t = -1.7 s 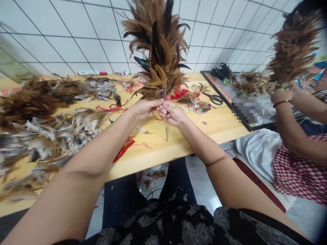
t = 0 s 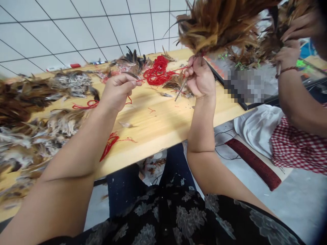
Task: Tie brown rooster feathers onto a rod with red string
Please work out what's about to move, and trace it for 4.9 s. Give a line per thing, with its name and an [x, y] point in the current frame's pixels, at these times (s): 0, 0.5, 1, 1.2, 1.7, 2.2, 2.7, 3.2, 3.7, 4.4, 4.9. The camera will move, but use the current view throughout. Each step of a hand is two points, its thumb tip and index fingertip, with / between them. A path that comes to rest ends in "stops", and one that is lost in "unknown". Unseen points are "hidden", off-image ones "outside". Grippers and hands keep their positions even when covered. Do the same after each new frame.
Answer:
brown feather duster on a rod: [222, 20] [221, 33] [213, 29] [202, 13] [135, 12] [133, 13] outside outside [141, 5] outside outside
red binding string: [97, 103] [119, 102] [113, 104] [108, 103] [97, 105] [96, 104] stops
small tuft of brown feathers: [173, 84] [173, 84] [179, 81] [141, 56] [137, 65] hidden hidden hidden hidden hidden hidden
left hand: [140, 81]/[137, 84] [162, 79]/[163, 81] [172, 90]/[172, 89] [156, 73]/[151, 73] [157, 82]/[152, 82] [154, 82]/[147, 80] [151, 82]/[145, 83] [151, 82]/[145, 84] [150, 82]/[146, 84] [150, 77]/[146, 81] [156, 80]/[155, 81]
right hand: [192, 54]/[189, 67] [200, 53]/[207, 71] [198, 65]/[197, 72] [187, 63]/[188, 72] [153, 87]/[154, 86] [146, 79]/[153, 89] [142, 83]/[151, 90] [141, 83]/[151, 91] [140, 84]/[151, 92] [147, 73]/[156, 86] [157, 73]/[164, 85]

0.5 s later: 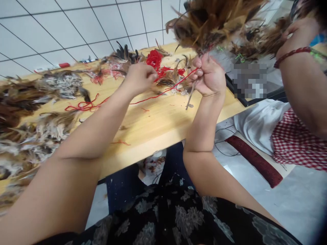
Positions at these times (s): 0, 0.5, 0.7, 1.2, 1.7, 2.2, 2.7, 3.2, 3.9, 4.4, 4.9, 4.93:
brown feather duster on a rod: [215, 19] [207, 15] outside outside outside outside outside outside outside outside outside outside
red binding string: [105, 103] [101, 105] [95, 105] [84, 107] [81, 107] [81, 107] [81, 107] [81, 107] [80, 107] [79, 107] [75, 106] [76, 107]
small tuft of brown feathers: [167, 80] [174, 77] [128, 51] [122, 62] hidden hidden hidden hidden hidden hidden hidden hidden
left hand: [155, 76]/[156, 78] [167, 87]/[167, 86] [146, 69]/[141, 70] [146, 80]/[140, 80] [144, 80]/[136, 77] [141, 80]/[134, 81] [141, 80]/[135, 82] [141, 80]/[135, 83] [139, 74]/[134, 79] [145, 77]/[145, 78] [146, 81]/[152, 77] [147, 83]/[153, 79]
right hand: [192, 45]/[201, 65] [192, 59]/[192, 66] [181, 57]/[181, 67] [145, 85]/[144, 84] [135, 77]/[143, 88] [131, 81]/[143, 88] [129, 82]/[143, 90] [128, 83]/[143, 90] [135, 70]/[146, 84] [147, 70]/[155, 82] [145, 74]/[160, 86] [145, 74]/[160, 85]

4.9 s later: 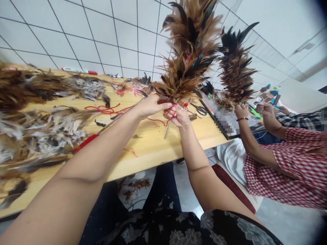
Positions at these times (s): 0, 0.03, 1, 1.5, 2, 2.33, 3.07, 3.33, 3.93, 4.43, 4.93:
brown feather duster on a rod: [189, 51] [189, 52] [197, 60] [194, 63] [192, 66] [194, 66] [183, 66] [161, 75] [114, 93] [152, 118] [184, 98]
red binding string: [110, 110] [110, 110] [113, 111] [115, 112] [113, 111] [112, 111] [110, 111] [111, 111] [98, 110] [121, 58] [129, 89]
left hand: [174, 107]/[174, 105] [175, 109]/[174, 106] [170, 114]/[170, 112] [168, 108]/[166, 108] [157, 98]/[157, 98] [156, 99]/[156, 100] [150, 98]/[154, 100] [159, 101]/[161, 104] [153, 92]/[156, 94] unknown
right hand: [168, 102]/[176, 111] [168, 101]/[176, 111] [173, 96]/[177, 104] unknown

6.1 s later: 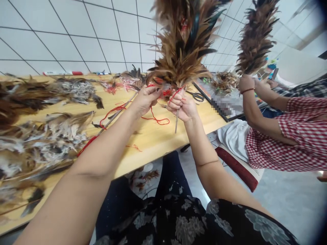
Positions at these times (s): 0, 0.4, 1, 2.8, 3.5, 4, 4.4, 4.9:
brown feather duster on a rod: [185, 41] [177, 47] [121, 57] [268, 32] [165, 40] [175, 51] [167, 55] [161, 55]
red binding string: [125, 109] [128, 109] [124, 109] [110, 101] [111, 110] [120, 109] stops
left hand: [166, 91]/[159, 95] [161, 95]/[154, 94] [160, 97]/[162, 99] unknown
right hand: [173, 87]/[180, 99] [170, 86]/[175, 96] [169, 94]/[170, 96] [224, 76]/[219, 95] [164, 74]/[170, 95] [169, 79]/[170, 95] [169, 84]/[165, 94] [164, 88]/[160, 89]

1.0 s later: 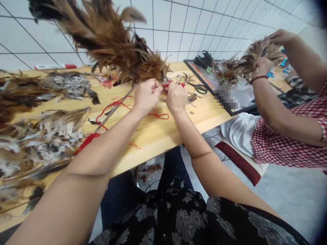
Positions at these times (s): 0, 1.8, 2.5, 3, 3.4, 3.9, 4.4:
brown feather duster on a rod: [112, 44] outside [160, 18] [174, 34] [165, 41] [158, 40] [158, 45]
red binding string: [120, 104] [104, 95] [105, 106] [116, 104] stops
right hand: [168, 86]/[170, 89] [231, 64]/[225, 87] [160, 63]/[169, 88] [167, 69]/[170, 88] [168, 76]/[164, 87] [163, 80]/[160, 81] [161, 81]/[159, 78]

